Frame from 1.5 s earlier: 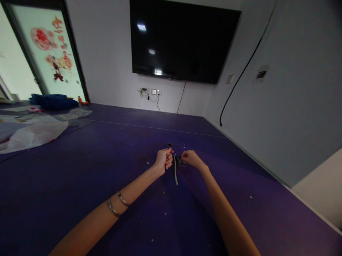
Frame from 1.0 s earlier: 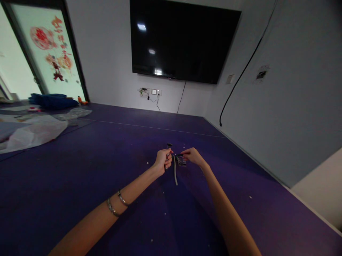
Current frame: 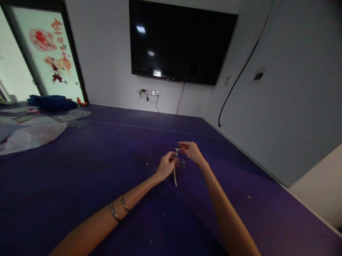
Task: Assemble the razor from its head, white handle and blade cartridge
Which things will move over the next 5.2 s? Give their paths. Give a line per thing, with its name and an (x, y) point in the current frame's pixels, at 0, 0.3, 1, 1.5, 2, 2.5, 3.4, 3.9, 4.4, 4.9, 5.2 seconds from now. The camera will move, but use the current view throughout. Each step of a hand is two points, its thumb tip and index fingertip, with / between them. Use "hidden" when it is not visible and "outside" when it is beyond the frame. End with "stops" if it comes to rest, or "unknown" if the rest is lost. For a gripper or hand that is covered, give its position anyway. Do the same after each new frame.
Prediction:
black and silver razor: (175, 156) (175, 156) (175, 156) (175, 156) (175, 156) (173, 152) (165, 145) (170, 163) (169, 166) stops
single dark blade cartridge: (177, 147) (177, 146) (176, 147) (176, 147) (176, 146) (174, 141) (162, 137) (169, 157) (168, 158) (169, 158) hidden
left hand: (178, 158)/(178, 157) (179, 158)/(178, 156) (179, 158)/(178, 156) (178, 157)/(178, 156) (178, 157)/(177, 155) (176, 152)/(175, 149) (170, 144)/(165, 144) (159, 138)/(157, 143) (159, 139)/(158, 143) (165, 151)/(164, 150) (169, 157)/(170, 154)
right hand: (181, 149)/(176, 143) (181, 148)/(175, 142) (181, 148)/(175, 142) (181, 147)/(175, 141) (182, 147)/(175, 141) (181, 146)/(177, 137) (165, 156)/(168, 158) (170, 168)/(170, 170) (170, 168)/(172, 174) (193, 158)/(193, 155) (192, 160)/(193, 156)

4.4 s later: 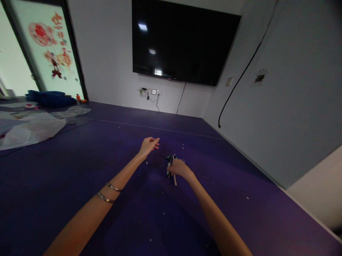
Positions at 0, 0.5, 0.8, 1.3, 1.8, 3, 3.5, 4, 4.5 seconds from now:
single dark blade cartridge: (168, 158) (169, 157) hidden hidden hidden (176, 149) stops
left hand: (160, 138)/(158, 143) (165, 150)/(165, 149) (169, 156)/(170, 153) (175, 158)/(178, 155) (177, 160)/(178, 154) (176, 154)/(179, 147) (176, 153)/(179, 145) (174, 149)/(178, 147) (173, 149)/(177, 150)
right hand: (170, 168)/(171, 173) (192, 158)/(193, 155) (192, 160)/(192, 156) (192, 160)/(192, 157) (192, 159)/(192, 158) (189, 152)/(188, 149) (179, 151)/(178, 146) (180, 151)/(180, 145) (181, 149)/(180, 147)

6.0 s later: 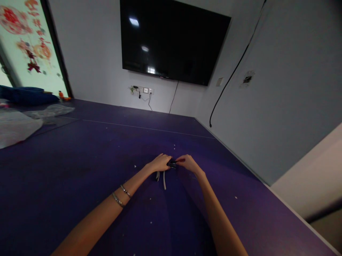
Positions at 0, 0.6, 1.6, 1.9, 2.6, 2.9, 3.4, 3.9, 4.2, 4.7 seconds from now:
black and silver razor: (158, 174) (158, 174) (158, 174) (158, 173) (161, 164) (172, 161) (206, 170) (210, 171) (211, 172) (211, 174)
long white handle: (164, 177) (164, 177) (164, 177) (164, 177) (164, 177) (164, 177) (166, 173) (165, 172) (169, 169) (187, 171)
left hand: (170, 167)/(172, 162) (171, 167)/(172, 162) (168, 152)/(167, 152) (162, 170)/(158, 167) (163, 167)/(158, 171) (171, 168)/(168, 168) (168, 172)/(163, 174) (166, 171)/(163, 172) (169, 169)/(165, 171) (186, 173)/(181, 172)
right hand: (178, 163)/(175, 162) (176, 164)/(172, 163) (181, 161)/(180, 156) (182, 160)/(180, 157) (181, 155)/(180, 154) (170, 161)/(170, 161) (204, 168)/(203, 168) (211, 172)/(210, 174) (202, 168)/(201, 165) (185, 164)/(183, 164)

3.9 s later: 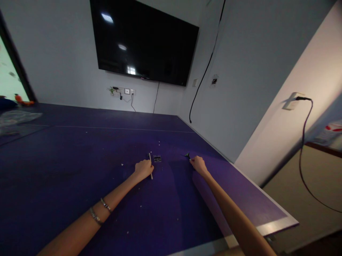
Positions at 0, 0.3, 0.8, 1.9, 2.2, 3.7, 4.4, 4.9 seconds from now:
long white handle: (151, 166) (154, 162) (168, 160) (198, 162) (195, 164) stops
blade cartridge pack: (158, 159) (158, 159) (158, 159) (157, 159) (161, 159) (202, 162) stops
left hand: (152, 165)/(150, 167) (154, 163)/(152, 166) (169, 163)/(166, 164) (156, 162)/(157, 156) (161, 162)/(162, 154) (148, 169)/(150, 162) (114, 166)/(114, 160) (114, 168)/(114, 163)
right hand: (191, 161)/(191, 163) (183, 158)/(182, 156) (167, 156)/(166, 157) (197, 159)/(197, 161) (191, 156)/(190, 154) (208, 163)/(200, 157) (175, 171)/(173, 165) (174, 172)/(172, 167)

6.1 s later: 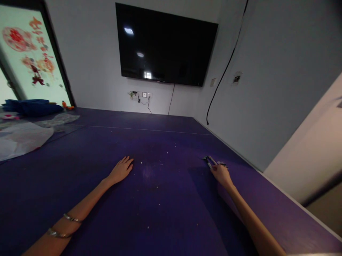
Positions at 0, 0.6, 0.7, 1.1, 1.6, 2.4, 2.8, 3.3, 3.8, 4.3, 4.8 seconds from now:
black and silver razor: (209, 164) (193, 157) (187, 158) (174, 158) (160, 162) stops
long white handle: (215, 163) (215, 163) (215, 163) (215, 163) (215, 163) (219, 167) (218, 167) (198, 163) (168, 162) stops
left hand: (132, 165)/(133, 159) (171, 161)/(171, 164) (179, 160)/(178, 167) (181, 160)/(178, 169) (161, 159)/(158, 163) (162, 165)/(157, 168) (161, 164)/(156, 168) (160, 163)/(157, 167) (160, 162)/(157, 166) (156, 159)/(156, 165) (156, 159)/(155, 166)
right hand: (212, 169)/(210, 168) (196, 161)/(193, 161) (190, 162)/(187, 161) (180, 169)/(177, 169) (210, 171)/(208, 169) (226, 174)/(229, 177) (222, 174)/(226, 179) (199, 169)/(201, 174) (168, 167)/(170, 170) (177, 165)/(179, 167) (222, 166)/(215, 160)

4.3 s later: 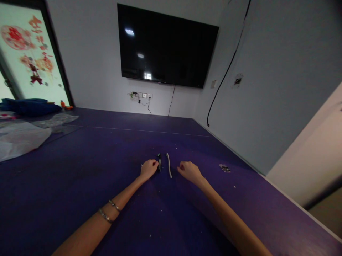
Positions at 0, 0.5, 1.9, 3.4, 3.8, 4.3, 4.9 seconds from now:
blade cartridge pack: (225, 169) (223, 167) (176, 162) stops
left hand: (157, 162)/(156, 168) (157, 161)/(156, 169) (157, 162)/(156, 169) (145, 158)/(144, 155) (145, 159)/(144, 156) (144, 155)/(144, 155) (162, 159)/(159, 159)
right hand: (179, 168)/(181, 170) (224, 169)/(217, 163) (180, 166)/(173, 159) (191, 164)/(189, 161) stops

